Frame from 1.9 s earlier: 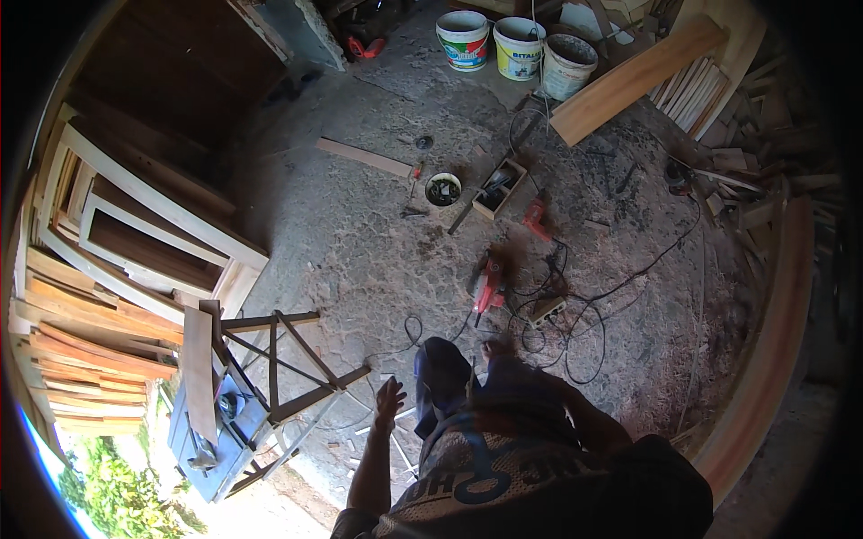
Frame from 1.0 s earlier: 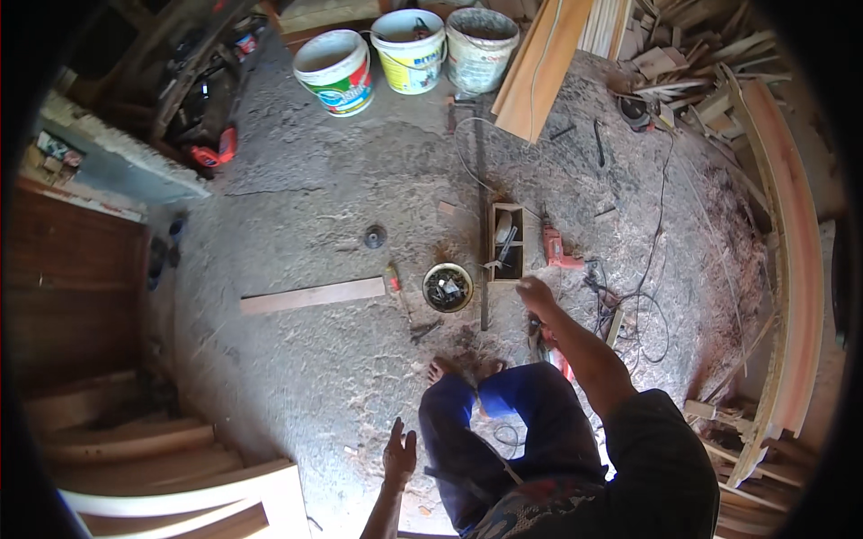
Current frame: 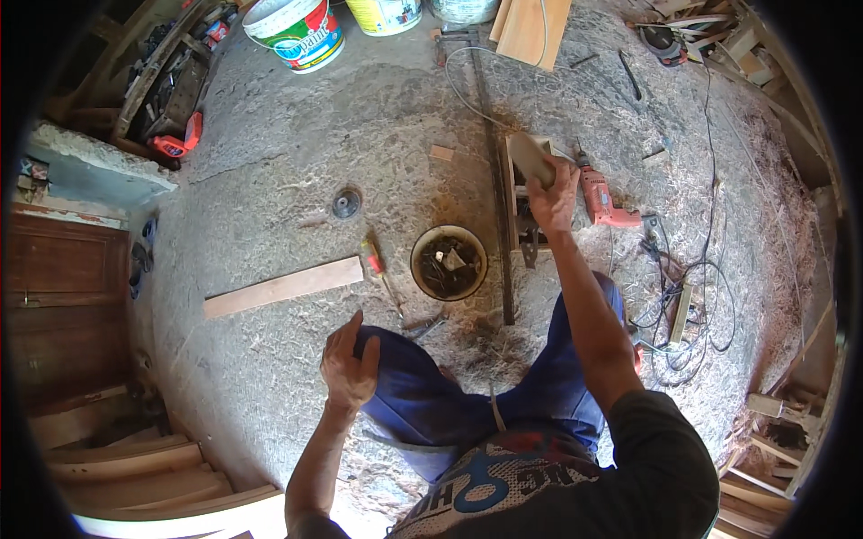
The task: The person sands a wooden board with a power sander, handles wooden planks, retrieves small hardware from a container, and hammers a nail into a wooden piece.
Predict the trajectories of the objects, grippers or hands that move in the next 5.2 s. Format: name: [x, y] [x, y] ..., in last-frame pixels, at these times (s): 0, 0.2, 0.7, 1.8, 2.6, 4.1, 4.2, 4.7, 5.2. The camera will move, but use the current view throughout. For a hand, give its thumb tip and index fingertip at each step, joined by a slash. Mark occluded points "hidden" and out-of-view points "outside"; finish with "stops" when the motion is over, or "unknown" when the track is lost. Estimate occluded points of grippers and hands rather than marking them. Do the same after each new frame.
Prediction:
rectangular sharpening stone block: [530, 159] [447, 219] [429, 261] stops
left hand: [374, 341]/[358, 316] [372, 330]/[356, 306] [358, 317]/[342, 297] [362, 290]/[351, 277] [375, 269]/[369, 251] [377, 277]/[369, 266] [388, 285]/[378, 272] [395, 369]/[377, 345] [412, 428]/[381, 399]
right hand: [535, 178]/[547, 155] [460, 227]/[467, 212] [441, 255]/[448, 239] [521, 228]/[522, 226] [512, 227]/[511, 224] [547, 222]/[545, 200] [553, 224]/[553, 210] [545, 319]/[547, 291] [497, 360]/[513, 339]

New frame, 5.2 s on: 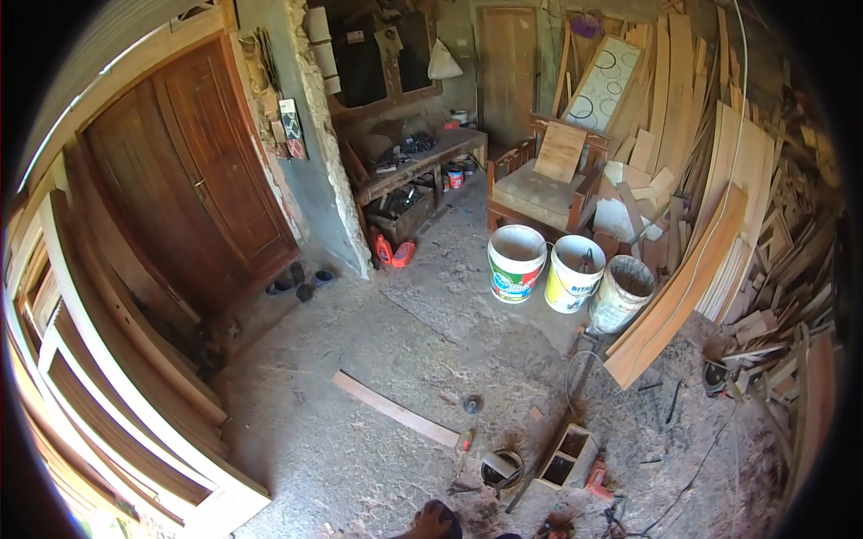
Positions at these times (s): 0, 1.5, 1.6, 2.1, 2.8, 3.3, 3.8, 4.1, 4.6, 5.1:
left hand: [453, 522]/[443, 505] [374, 272]/[373, 283] [378, 262]/[376, 273] [386, 207]/[386, 212] [410, 144]/[413, 148] [400, 139]/[400, 142] [401, 138]/[398, 143] [402, 142]/[402, 145] [410, 137]/[407, 139] [416, 141]/[415, 145]
right hand: [503, 516]/[511, 515] [464, 237]/[468, 245] [452, 224]/[453, 229] [433, 170]/[435, 174] [412, 144]/[411, 144] [411, 144]/[406, 141] [412, 136]/[411, 136] [422, 141]/[422, 139] stops

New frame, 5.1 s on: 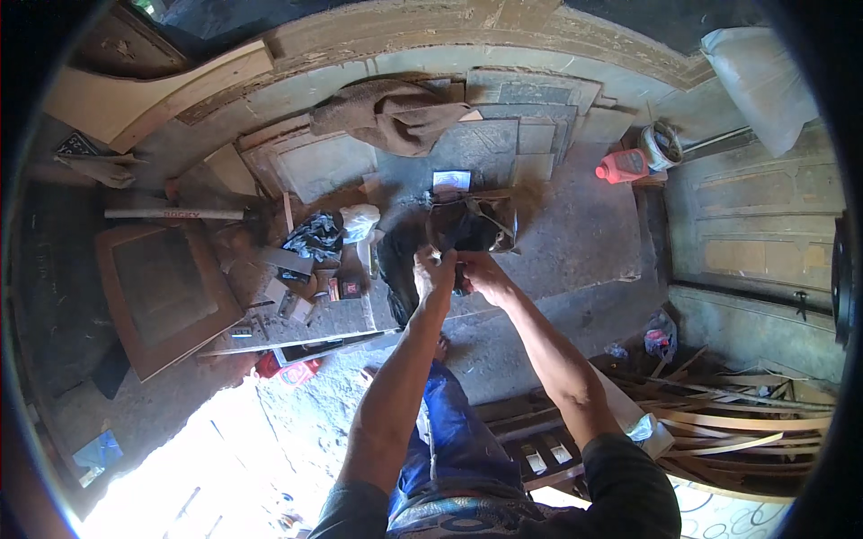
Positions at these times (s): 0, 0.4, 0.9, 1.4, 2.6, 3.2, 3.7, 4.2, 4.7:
handful of nails: hidden hidden hidden hidden [461, 318] [285, 400] [268, 430] [309, 417] hidden
left hand: [452, 256]/[445, 255] [448, 252]/[446, 248] [447, 247]/[443, 232] [450, 247]/[445, 233] [435, 298]/[473, 287] [258, 389]/[258, 380] [243, 437]/[247, 417] [272, 416]/[281, 384] [383, 365]/[386, 349]
right hand: [457, 270]/[449, 267] [474, 235]/[470, 232] [455, 231]/[458, 228] [463, 230]/[459, 223] [494, 275]/[494, 265] [303, 404]/[297, 387] [272, 430]/[280, 420] [317, 414]/[321, 402] [415, 336]/[420, 331]

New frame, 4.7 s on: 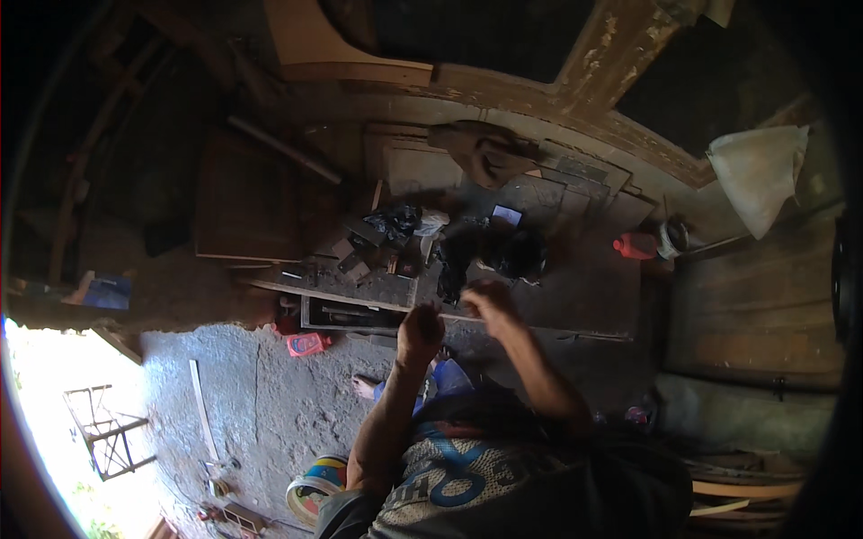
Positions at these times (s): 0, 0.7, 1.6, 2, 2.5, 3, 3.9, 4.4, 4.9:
handful of nails: hidden hidden [222, 469] [178, 477] [139, 473] [120, 481] hidden hidden hidden
left hand: [429, 316]/[434, 307] [356, 383]/[361, 384] [222, 473]/[219, 469] [183, 486]/[177, 476] [140, 476]/[141, 475] [122, 484]/[121, 481] [152, 533]/[152, 531] [160, 521]/[159, 519] [181, 538]/[181, 535]
right hand: [466, 295]/[470, 293] [415, 311]/[415, 307] [219, 469]/[218, 463] [173, 475]/[176, 470] [136, 473]/[139, 468] [115, 479]/[118, 477] [134, 474]/[137, 473] [141, 509]/[143, 508] outside

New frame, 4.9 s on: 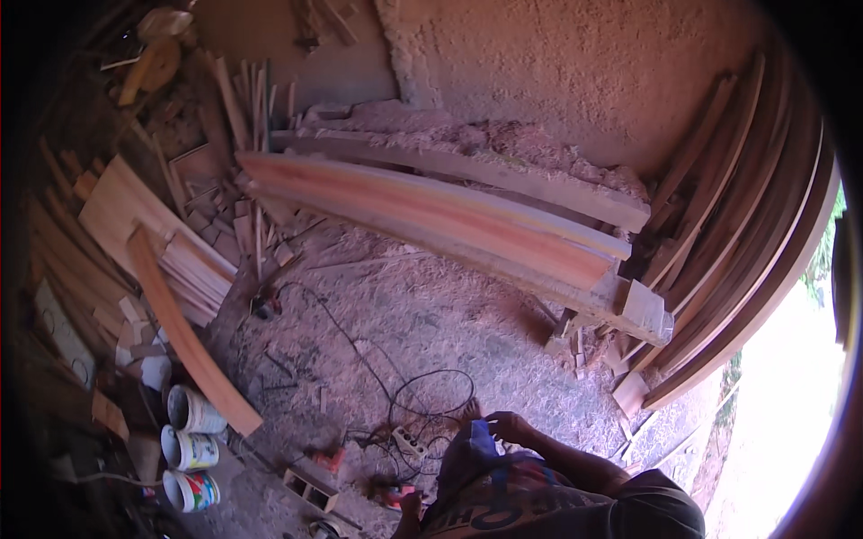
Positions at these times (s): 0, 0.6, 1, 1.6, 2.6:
green-handled hammer: hidden [484, 143] [492, 165] [484, 128] [380, 184]
long reddish wooden board: [438, 212] [438, 212] [438, 212] [438, 212] [379, 209]
left hand: [422, 488]/[424, 491] [357, 300]/[360, 302] [324, 225]/[325, 229] [336, 147]/[336, 147] [344, 187]/[355, 176]
right hand: [489, 432]/[483, 423] [497, 154]/[491, 147] [507, 174]/[502, 167] [470, 131]/[476, 138] [366, 183]/[368, 190]

